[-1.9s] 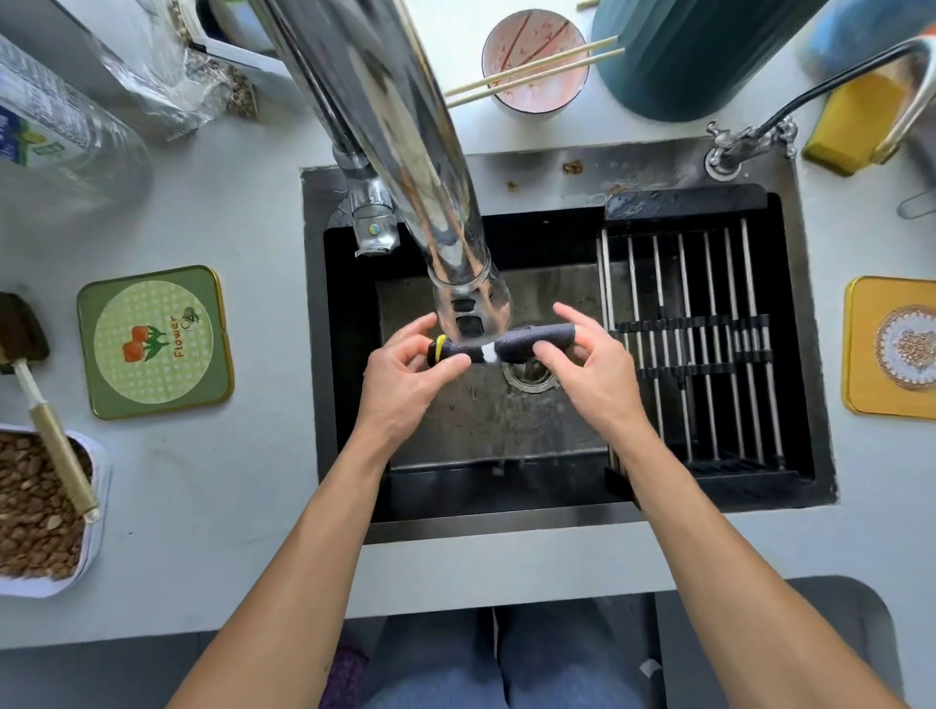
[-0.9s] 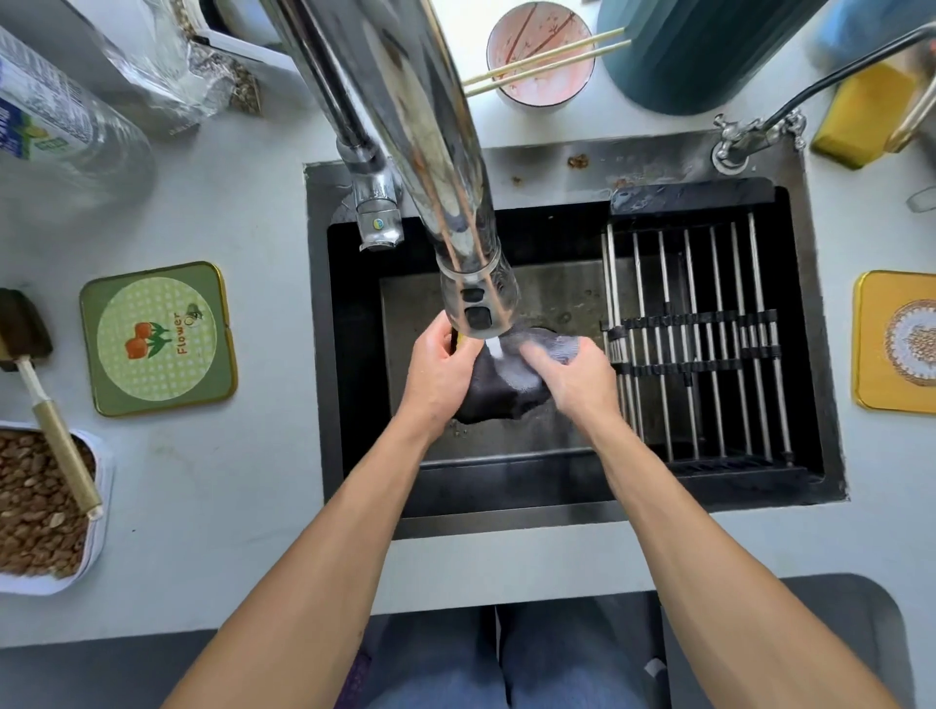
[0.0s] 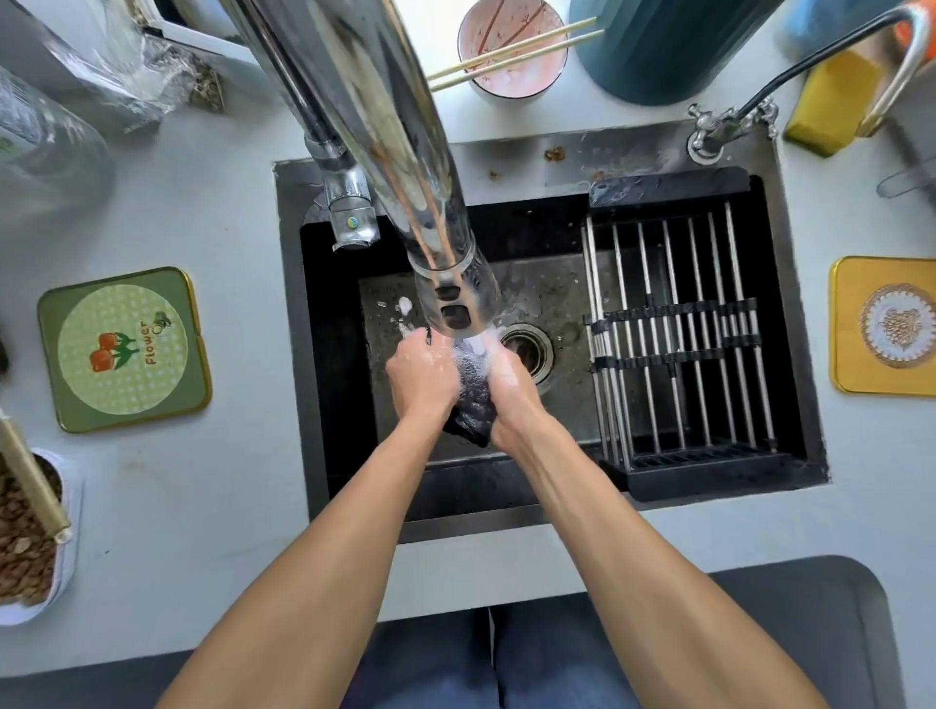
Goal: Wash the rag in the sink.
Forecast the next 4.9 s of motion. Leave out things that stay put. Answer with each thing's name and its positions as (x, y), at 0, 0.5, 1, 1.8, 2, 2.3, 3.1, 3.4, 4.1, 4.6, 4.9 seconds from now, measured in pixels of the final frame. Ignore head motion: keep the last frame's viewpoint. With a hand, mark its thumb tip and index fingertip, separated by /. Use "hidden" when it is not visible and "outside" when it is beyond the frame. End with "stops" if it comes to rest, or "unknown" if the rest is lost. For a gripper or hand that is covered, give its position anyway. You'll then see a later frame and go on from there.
dark gray and yellow rag: (472, 392) (471, 387) (478, 388) (479, 369) (467, 381) (479, 363) (488, 370) (502, 424) (483, 389) (488, 371) (474, 404)
left hand: (433, 327)/(443, 356) (423, 322)/(432, 352) (433, 337)/(447, 361) (438, 318)/(463, 324) (469, 335)/(465, 342) (520, 397)/(537, 374) (469, 338)/(467, 360) (500, 315)/(501, 340) (434, 348)/(445, 362) (446, 346)/(457, 360) (444, 323)/(450, 344)
right hand: (467, 329)/(445, 351) (458, 339)/(461, 365) (497, 317)/(461, 340) (511, 318)/(494, 334) (514, 335)/(505, 343) (493, 328)/(462, 356) (510, 322)/(495, 336) (493, 331)/(476, 348) (489, 316)/(457, 343) (508, 297)/(472, 323) (475, 316)/(446, 348)

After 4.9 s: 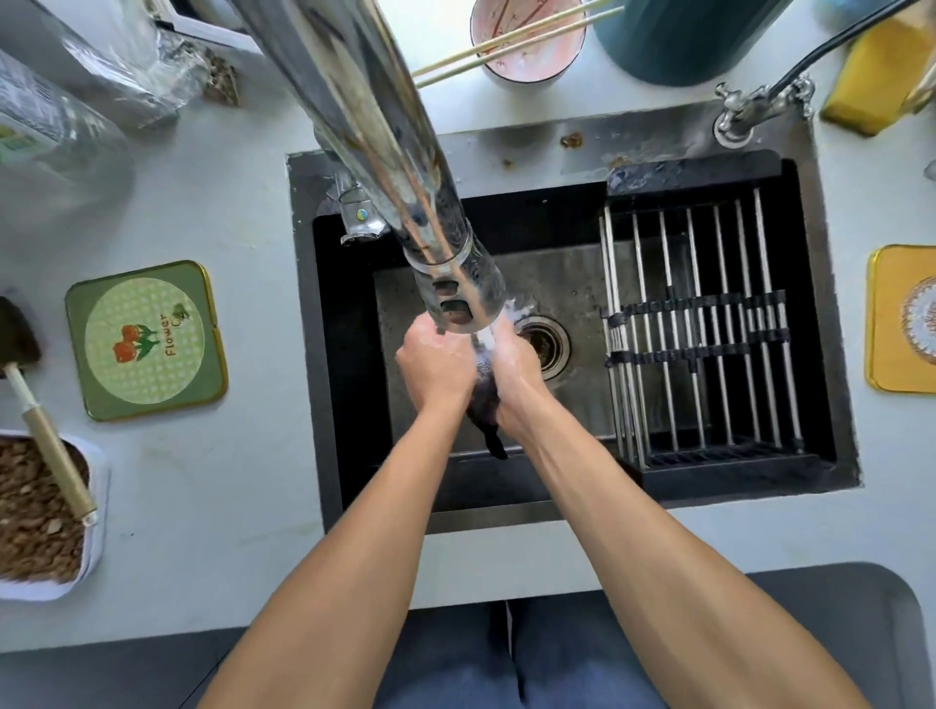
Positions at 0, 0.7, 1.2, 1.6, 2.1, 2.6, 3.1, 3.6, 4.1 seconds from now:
dark gray and yellow rag: (484, 398) (485, 368) (509, 367) (505, 380) (513, 382) (503, 378) (476, 409) (462, 415) (494, 372)
left hand: (454, 316)/(460, 337) (437, 321)/(459, 340) (507, 335)/(511, 342) (380, 287)/(372, 274) (344, 233)/(348, 247) (462, 324)/(444, 313) (507, 419)/(510, 407) (501, 452)/(497, 444) (481, 366)/(482, 349)
right hand: (487, 309)/(456, 341) (530, 294)/(499, 320) (526, 304)/(482, 327) (528, 318)/(482, 338) (532, 326)/(493, 343) (526, 325)/(487, 339) (540, 386)/(503, 330) (510, 379)/(460, 363) (493, 408)/(519, 405)

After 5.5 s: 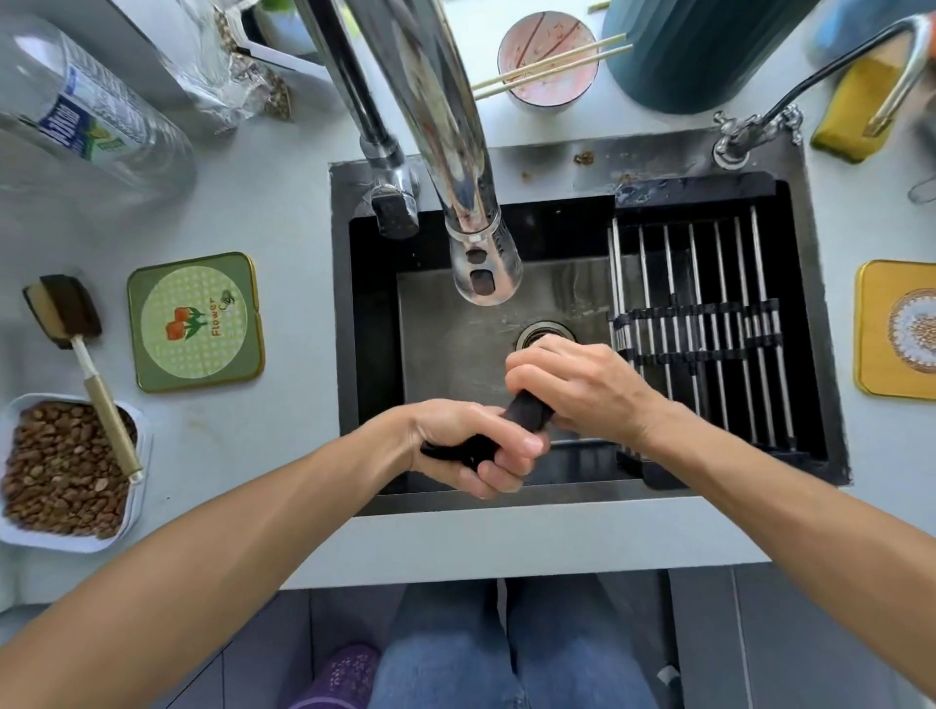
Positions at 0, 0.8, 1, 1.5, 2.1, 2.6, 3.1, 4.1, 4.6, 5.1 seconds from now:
dark gray and yellow rag: (512, 424) (516, 370) (517, 368) (507, 370) (511, 386) (513, 374) (514, 367) (530, 398) (552, 419) (608, 456)
left hand: (546, 464)/(515, 445) (499, 361)/(496, 350) (498, 360)/(495, 350) (510, 405)/(492, 402) (554, 421)/(511, 415) (495, 380)/(492, 381) (501, 363)/(491, 352) (560, 434)/(532, 423) (522, 413)/(546, 393) (580, 427)/(592, 419)
right hand: (533, 371)/(517, 381) (512, 410)/(537, 397) (513, 407)/(540, 396) (518, 392)/(510, 339) (535, 359)/(513, 349) (524, 385)/(541, 381) (510, 403)/(523, 401) (540, 384)/(521, 389) (585, 382)/(562, 411) (679, 437)/(630, 437)

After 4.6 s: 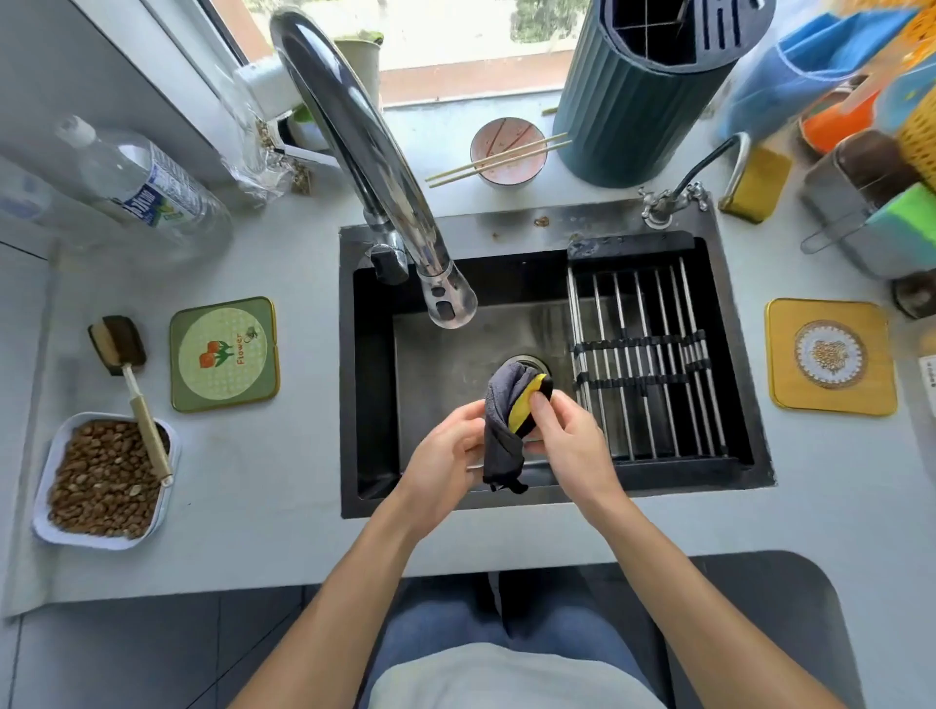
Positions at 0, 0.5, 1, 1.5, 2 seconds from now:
dark gray and yellow rag: (510, 421) (555, 450) (684, 535) (846, 592) (887, 569)
left hand: (486, 416)/(508, 402) (532, 427)/(544, 422) (681, 537)/(697, 528) (819, 523)/(770, 549) (853, 501)/(851, 525)
right hand: (534, 390)/(518, 415) (608, 432)/(571, 434) (744, 507)/(685, 494) outside/(916, 613) outside

